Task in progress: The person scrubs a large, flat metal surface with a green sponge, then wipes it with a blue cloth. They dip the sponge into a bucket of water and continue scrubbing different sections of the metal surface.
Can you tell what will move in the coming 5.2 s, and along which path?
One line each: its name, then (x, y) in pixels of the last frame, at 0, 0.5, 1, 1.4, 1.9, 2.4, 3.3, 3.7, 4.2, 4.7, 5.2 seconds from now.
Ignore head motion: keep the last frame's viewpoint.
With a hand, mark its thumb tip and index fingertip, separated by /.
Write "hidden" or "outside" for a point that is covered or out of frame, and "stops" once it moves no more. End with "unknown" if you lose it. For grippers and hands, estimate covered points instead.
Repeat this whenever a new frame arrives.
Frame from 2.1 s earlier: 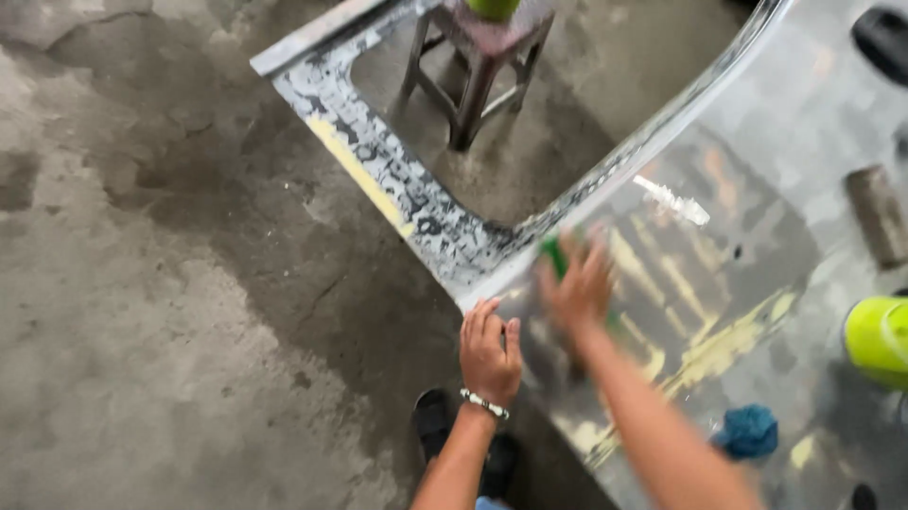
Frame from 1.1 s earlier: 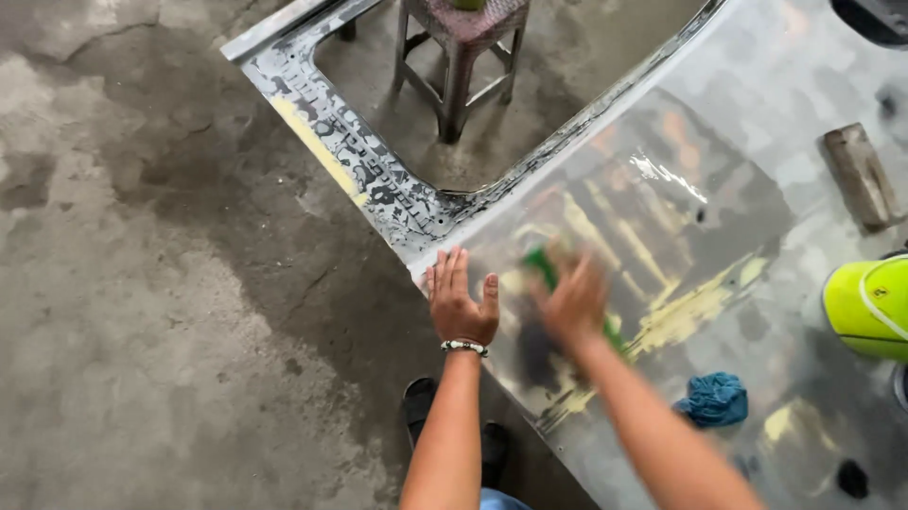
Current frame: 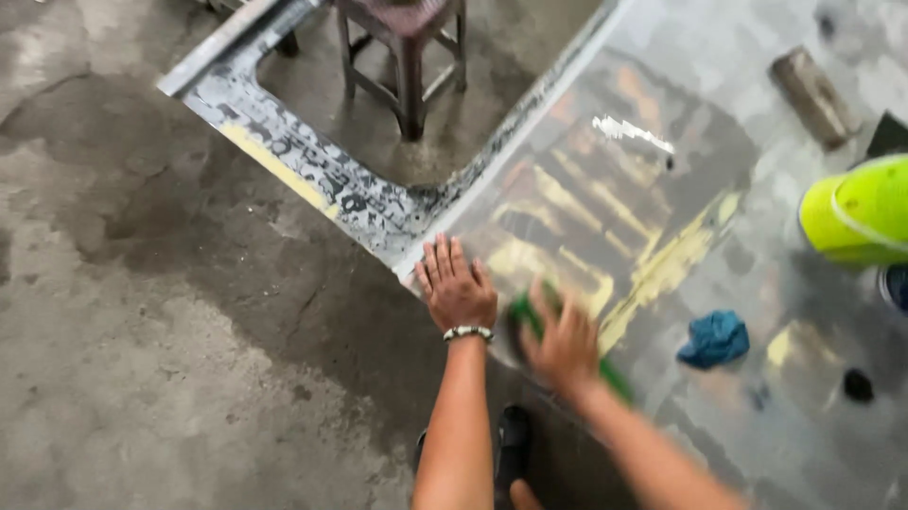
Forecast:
green sanding sponge block: (567, 347) (582, 294) (547, 376) (552, 381) (583, 330) (619, 294) (618, 315) (649, 295) (667, 239) (657, 243) (621, 304)
left hand: (477, 262)/(453, 238) (473, 259)/(448, 235) (492, 269)/(473, 234) (504, 275)/(484, 239) (501, 276)/(480, 242) (505, 276)/(486, 241) (560, 262)/(558, 228) (588, 235)/(579, 195) (577, 230)/(579, 194) (577, 228)/(574, 199) (560, 235)/(566, 210)
right hand: (524, 328)/(539, 284) (537, 273)/(565, 238) (508, 340)/(531, 301) (516, 333)/(543, 298) (548, 297)/(578, 264) (575, 263)/(610, 236) (581, 272)/(609, 237) (602, 259)/(632, 223) (629, 201)/(658, 170) (623, 207)/(655, 177) (583, 265)/(610, 224)

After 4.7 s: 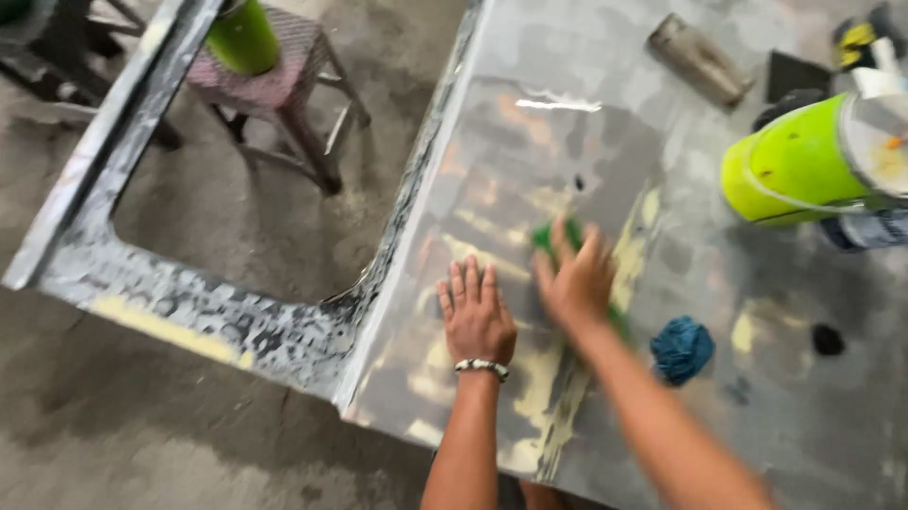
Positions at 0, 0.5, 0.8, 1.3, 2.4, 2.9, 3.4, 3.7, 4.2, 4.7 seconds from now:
green sanding sponge block: (583, 286) (567, 368) (563, 356) (565, 338) (578, 303) (577, 302) (575, 344) (577, 357) (601, 311) (627, 254)
left hand: (499, 295)/(486, 263) (484, 307)/(483, 276) (478, 321)/(480, 277) (477, 315)/(480, 278) (482, 313)/(478, 282) (485, 308)/(481, 276) (487, 309)/(482, 275) (489, 313)/(481, 277) (495, 315)/(484, 276) (533, 302)/(506, 256)
right hand: (538, 256)/(559, 216) (519, 331)/(530, 284) (515, 332)/(526, 285) (516, 311)/(532, 268) (537, 271)/(551, 236) (538, 274)/(553, 238) (527, 314)/(535, 276) (528, 324)/(539, 285) (558, 282)/(574, 242) (586, 216)/(607, 182)

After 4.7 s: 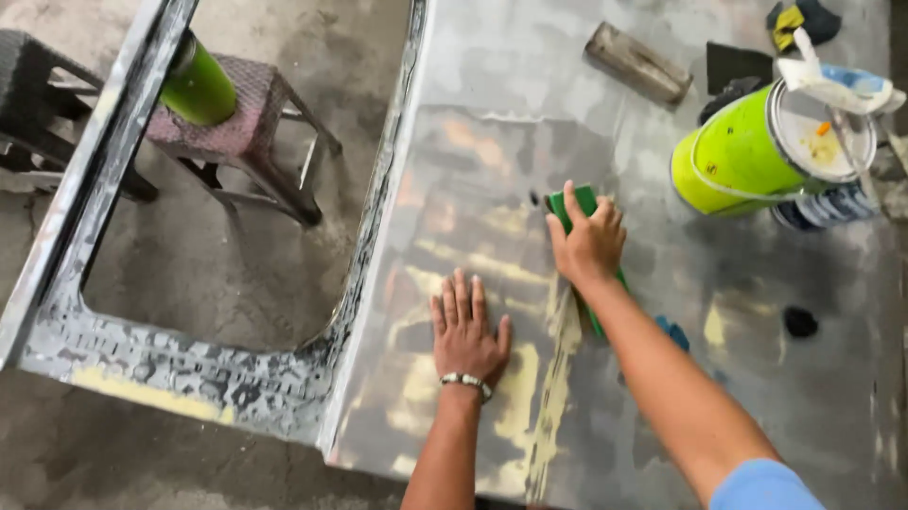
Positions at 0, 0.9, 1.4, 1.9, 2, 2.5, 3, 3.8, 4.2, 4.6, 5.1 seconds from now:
green sanding sponge block: (593, 259) (578, 287) (564, 318) (554, 223) (547, 225) (511, 268) (503, 207) (486, 223) (467, 249) (445, 266) (448, 309)
left hand: (506, 319)/(473, 277) (501, 312)/(479, 271) (494, 332)/(478, 290) (480, 339)/(437, 287) (479, 337)/(437, 286) (466, 327)/(432, 287) (453, 321)/(424, 287) (417, 377)/(395, 343) (391, 381)/(378, 361) (388, 376)/(375, 357) (396, 387)/(385, 369)
right hand: (549, 226)/(565, 191) (533, 269)/(542, 229) (512, 278)/(517, 236) (507, 213)/(514, 177) (504, 203)/(516, 168) (457, 245)/(456, 206) (453, 179)/(457, 142) (435, 200)/(441, 166) (419, 228)/(419, 191) (398, 258)/(397, 221) (398, 286)/(403, 242)

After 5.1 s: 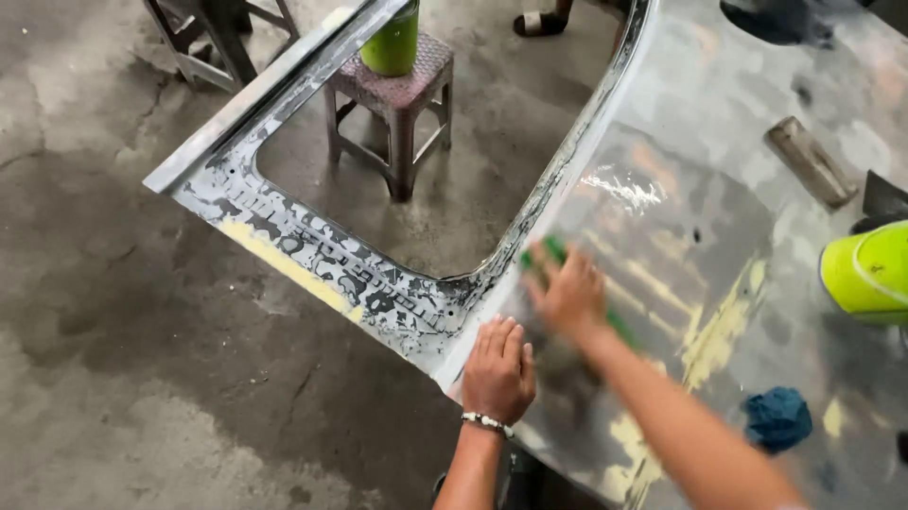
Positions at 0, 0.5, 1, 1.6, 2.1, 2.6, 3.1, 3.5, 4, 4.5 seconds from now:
green sanding sponge block: (576, 299) (592, 292) (537, 370) (524, 368) (558, 458) outside (656, 412) (680, 392) (706, 476) (714, 358)
left hand: (526, 347)/(519, 328) (507, 344)/(493, 318) (456, 419)/(433, 386) (481, 444)/(440, 411) (512, 474)/(470, 446) outside/(534, 492) outside/(593, 484) (636, 461)/(595, 425) (632, 440)/(605, 407) (631, 420)/(602, 380)
right hand: (534, 263)/(556, 225) (542, 257)/(555, 220) (485, 344)/(494, 297) (464, 344)/(468, 303) (488, 463)/(476, 426) (562, 497)/(548, 461) (601, 404)/(607, 361) (630, 367)/(640, 326) (646, 444)/(650, 399) (669, 312)/(696, 282)

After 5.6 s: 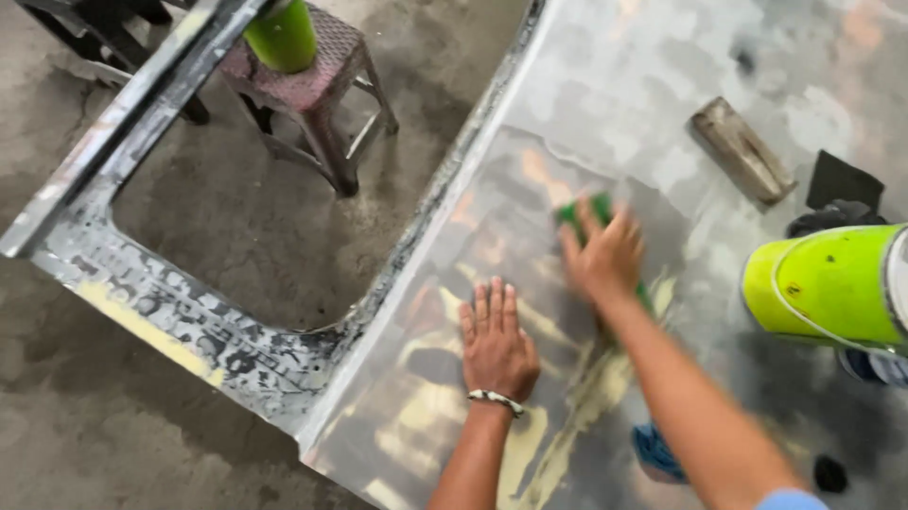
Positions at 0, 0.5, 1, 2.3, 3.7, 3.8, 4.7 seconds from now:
green sanding sponge block: (607, 264) (531, 252) (502, 274) (486, 267) outside outside outside
left hand: (522, 333)/(505, 287) (444, 339)/(421, 289) (418, 337)/(406, 295) (418, 330)/(392, 290) outside/(530, 508) outside outside
right hand: (562, 232)/(581, 196) (493, 226)/(504, 184) (463, 242)/(489, 206) (452, 240)/(498, 213) outside outside outside/(698, 494)

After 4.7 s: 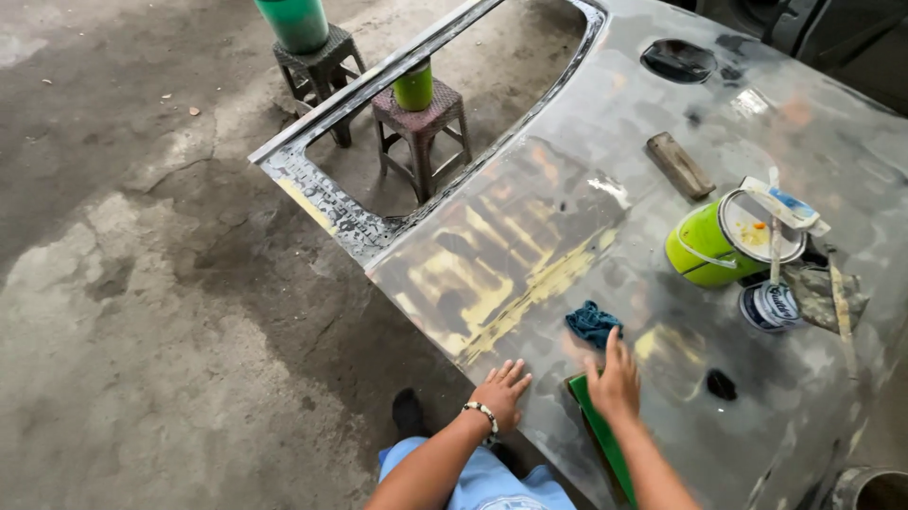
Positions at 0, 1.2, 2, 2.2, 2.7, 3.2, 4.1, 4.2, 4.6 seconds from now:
blue cloth: (593, 324) (481, 215) (472, 189) (481, 216) (484, 220) (561, 218) (552, 178) (528, 214) (402, 304)
left hand: (519, 415)/(530, 374) (479, 231)/(486, 237) (437, 151)/(468, 170) (454, 188)/(458, 196) (491, 242)/(495, 238) (480, 271)/(470, 242) (465, 247)/(445, 219) (462, 258)/(443, 232) (369, 338)/(390, 323)
right hand: (586, 359)/(614, 328) (444, 172)/(444, 181) (477, 148)/(481, 177) (492, 209)/(498, 227) (497, 235)/(465, 233) (571, 202)/(559, 199) (525, 189)/(539, 165) (504, 229)/(516, 201) (407, 312)/(398, 295)

